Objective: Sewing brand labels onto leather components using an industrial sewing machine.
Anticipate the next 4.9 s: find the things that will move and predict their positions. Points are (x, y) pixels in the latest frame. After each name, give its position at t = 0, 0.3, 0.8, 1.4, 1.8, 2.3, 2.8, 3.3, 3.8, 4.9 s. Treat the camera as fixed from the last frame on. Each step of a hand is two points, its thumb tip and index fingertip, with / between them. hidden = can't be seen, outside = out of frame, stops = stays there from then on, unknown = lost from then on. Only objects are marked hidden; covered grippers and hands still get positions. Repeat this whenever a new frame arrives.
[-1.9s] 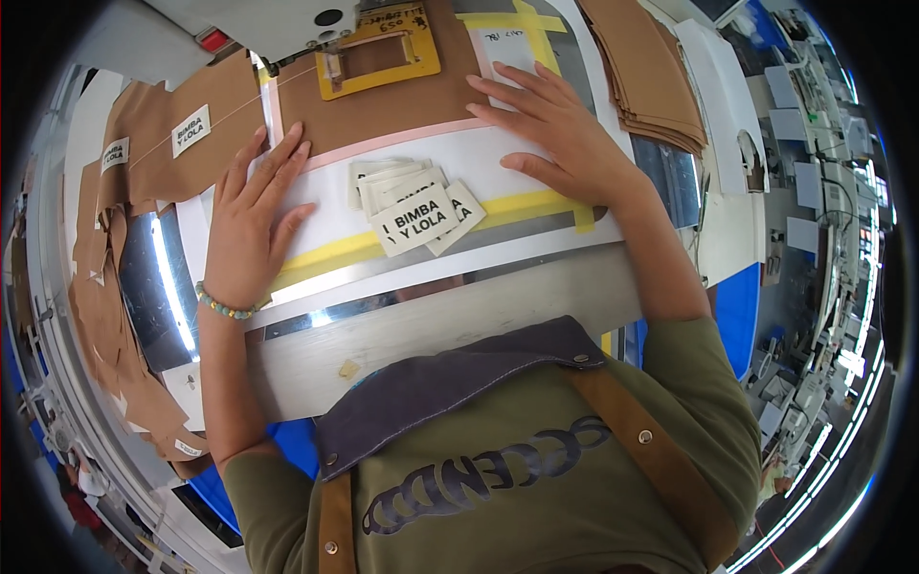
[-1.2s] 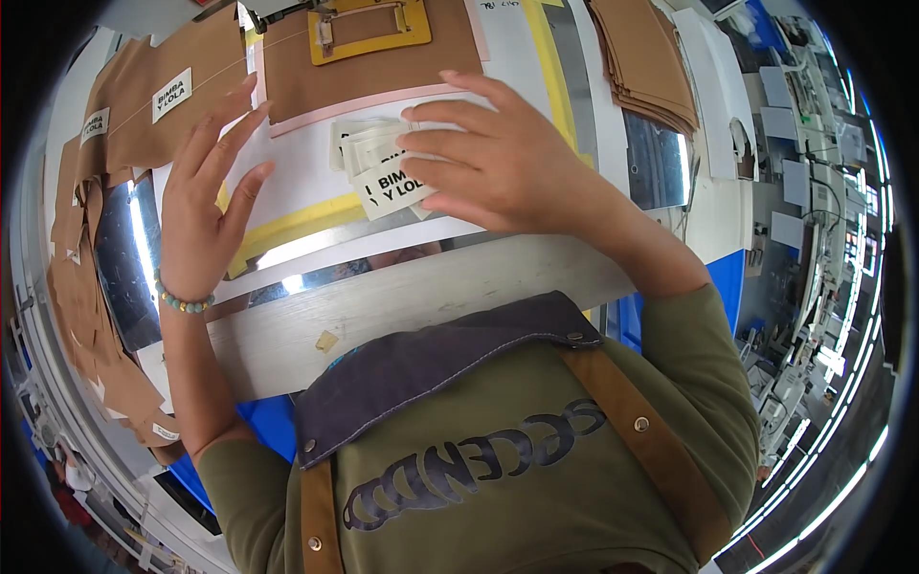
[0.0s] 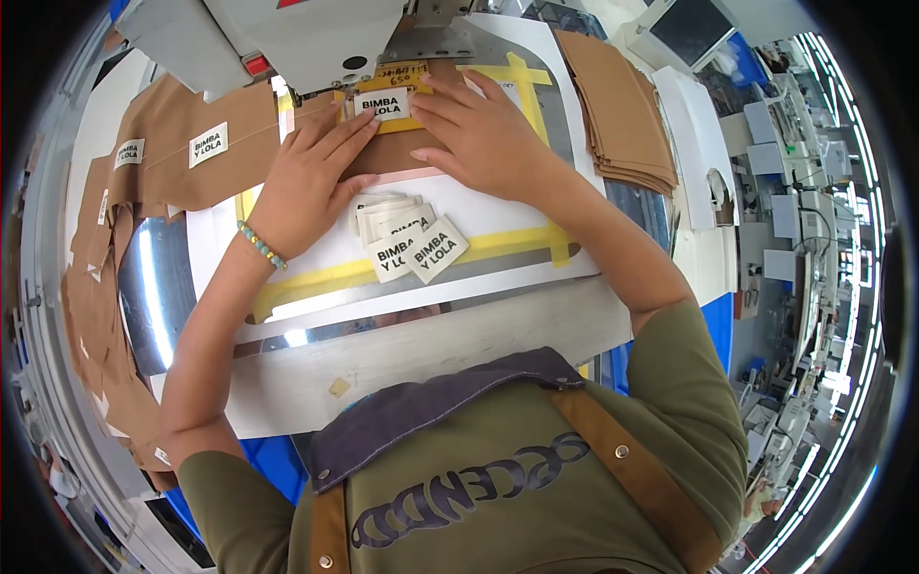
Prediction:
white BIMBA Y LOLA label: (382, 105) (379, 106) (375, 110) (370, 97) (373, 88) (377, 88) (342, 112) (343, 115) (343, 96) (195, 149)
left hand: (363, 177)/(371, 123) (343, 172)/(357, 121) (307, 170)/(322, 130) (272, 155)/(282, 145) (264, 158)/(295, 125) (314, 157)/(331, 118) (327, 156)/(343, 122) (328, 153)/(346, 121) (328, 134)/(344, 104) (280, 146)/(297, 122)
right hand: (420, 152)/(420, 115) (413, 133)/(400, 112) (399, 138)/(371, 124) (385, 136)/(373, 108) (390, 139)/(380, 110) (501, 72)/(496, 60) (510, 71)/(501, 60) (513, 67)/(504, 56) (508, 71)/(499, 61) (423, 306)/(395, 281)

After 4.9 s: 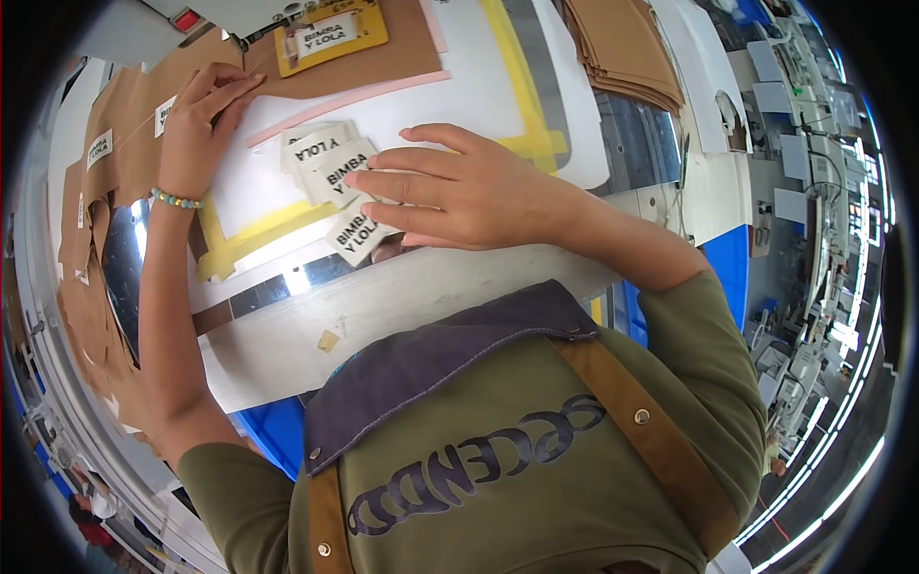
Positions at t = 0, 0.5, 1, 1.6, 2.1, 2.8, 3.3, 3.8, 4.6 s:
brown leather panel: (342, 60) (279, 88) (173, 122) (172, 126) (172, 126) (160, 121) stops
brown leather panel: (625, 40) (625, 40) (619, 15) (603, 0) (603, 2) outside outside (503, 6) (469, 2)
brown leather panel with label: (158, 121) (158, 121) (99, 163) (83, 164) (95, 230) (77, 191) stops
left hand: (242, 100)/(257, 72) (183, 141)/(201, 118) (114, 190)/(114, 177) (107, 170)/(100, 136) (108, 192)/(102, 232) (174, 144)/(161, 103) (252, 145)/(255, 101) (282, 160)/(293, 123) (345, 147)/(366, 92)
right hand: (411, 239)/(375, 213) (366, 219)/(337, 191) (606, 53)/(610, 44) (600, 39)/(602, 38) (630, 35)/(629, 37) outside/(563, 4) (392, 69)/(406, 67) (543, 71)/(510, 24) (519, 35)/(492, 23)

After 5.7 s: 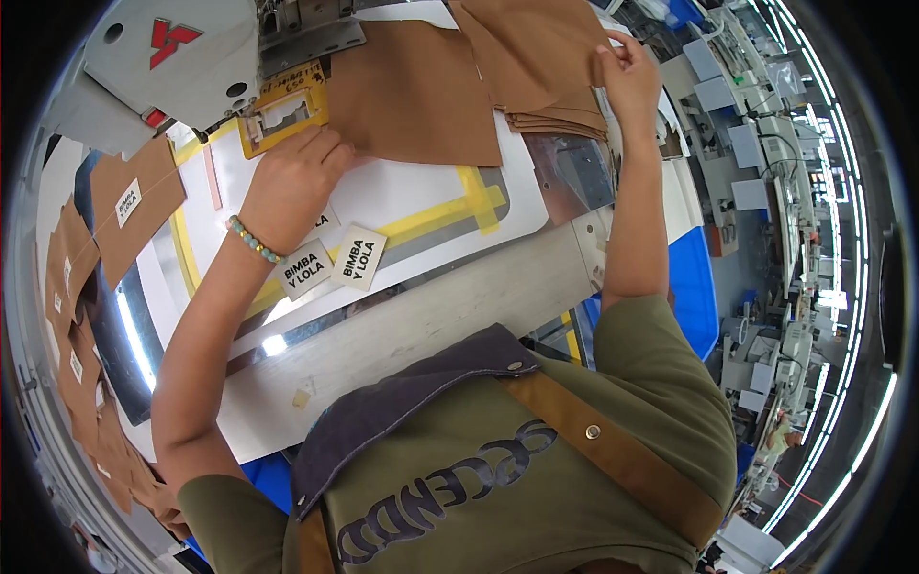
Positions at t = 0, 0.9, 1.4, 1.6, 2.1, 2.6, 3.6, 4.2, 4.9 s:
brown leather panel: (409, 93) (345, 97) (282, 140) (280, 140) (283, 139) (280, 140) (285, 150) stops
left hand: (330, 165)/(345, 149) (291, 186)/(303, 163) (225, 246)/(234, 202) (221, 257)/(235, 208) (230, 251)/(233, 197) (244, 253)/(238, 200) stops
right hand: (590, 49)/(601, 34) (450, 122)/(429, 108) (384, 170)/(362, 121) (392, 178)/(367, 127) (401, 173)/(372, 124) (394, 188)/(363, 146) (399, 188)/(363, 148) (389, 195)/(359, 146) (385, 195)/(360, 139)

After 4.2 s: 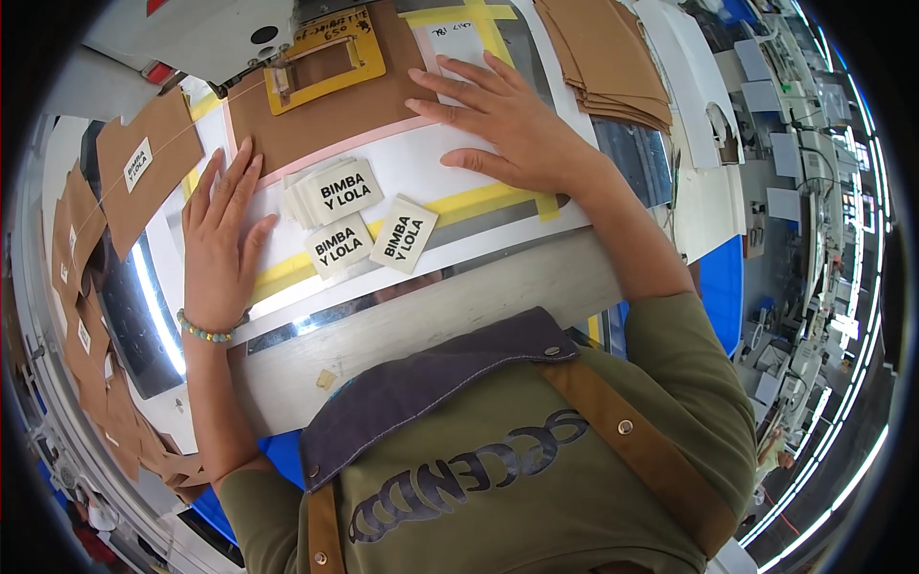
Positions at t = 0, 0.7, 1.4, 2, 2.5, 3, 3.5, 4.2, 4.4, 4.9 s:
white BIMBA Y LOLA label: (404, 235) (404, 235) (404, 235) (404, 235) (404, 235) (404, 235) (404, 235) (404, 235) (404, 235) (341, 74)
right hand: (442, 164)/(411, 106) (439, 165)/(414, 98) (443, 148)/(426, 100) (459, 95)/(438, 96) (452, 90)/(446, 90) (440, 133)/(407, 79) (447, 141)/(409, 98) (452, 158)/(414, 106) (441, 216)/(406, 194) (377, 74)/(375, 68)

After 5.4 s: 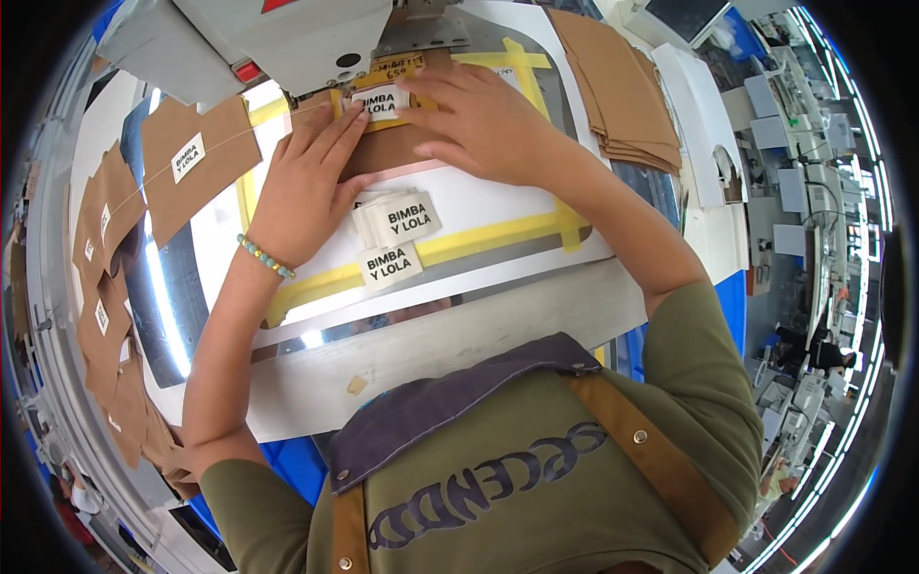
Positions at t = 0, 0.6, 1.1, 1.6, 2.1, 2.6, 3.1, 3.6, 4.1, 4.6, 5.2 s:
left hand: (366, 176)/(363, 115) (358, 166)/(363, 112) (363, 162)/(362, 112) (361, 164)/(362, 115) (390, 152)/(396, 93) (398, 153)/(395, 103) (394, 156)/(392, 95) (383, 155)/(388, 94) (378, 156)/(389, 103) (386, 158)/(387, 106) (366, 144)/(365, 118)
right hand: (423, 147)/(410, 106) (429, 117)/(413, 89) (429, 106)/(411, 104) (438, 107)/(415, 95) (429, 121)/(411, 99) (430, 121)/(411, 101) (421, 130)/(404, 105) (427, 111)/(411, 90) (422, 131)/(405, 103) (422, 137)/(397, 110) (413, 139)/(399, 106)

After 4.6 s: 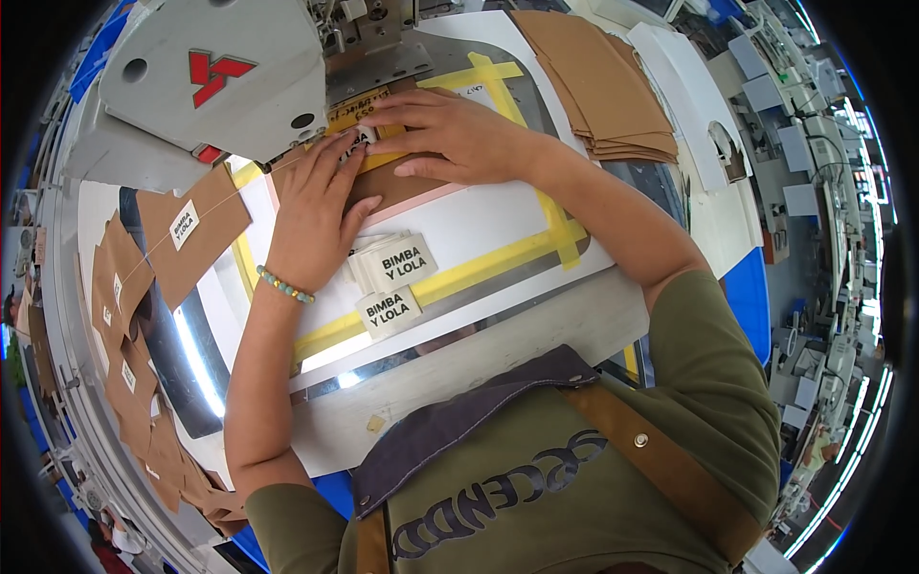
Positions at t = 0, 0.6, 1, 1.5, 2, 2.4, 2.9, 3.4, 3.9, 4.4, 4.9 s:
white BIMBA Y LOLA label: (356, 142) (354, 144) (356, 145) (355, 143) (352, 146) (353, 143) (352, 147) (346, 150) (347, 146) (345, 147) (340, 129)
left hand: (370, 199)/(360, 147) (348, 189)/(342, 164) (348, 191)/(344, 157) (351, 197)/(347, 155) (358, 197)/(354, 150) (354, 194)/(349, 151) (330, 212)/(330, 165) (314, 208)/(303, 164) (312, 209)/(302, 166) (311, 215)/(302, 169) (279, 227)/(275, 178)
right hand: (402, 172)/(373, 149) (393, 176)/(375, 144) (390, 174)/(371, 154) (399, 145)/(377, 126) (406, 146)/(378, 141) (408, 147)/(391, 143) (396, 151)/(382, 146) (393, 145)/(349, 157) (388, 148)/(350, 155) (388, 144)/(346, 154) (377, 131)/(337, 136)

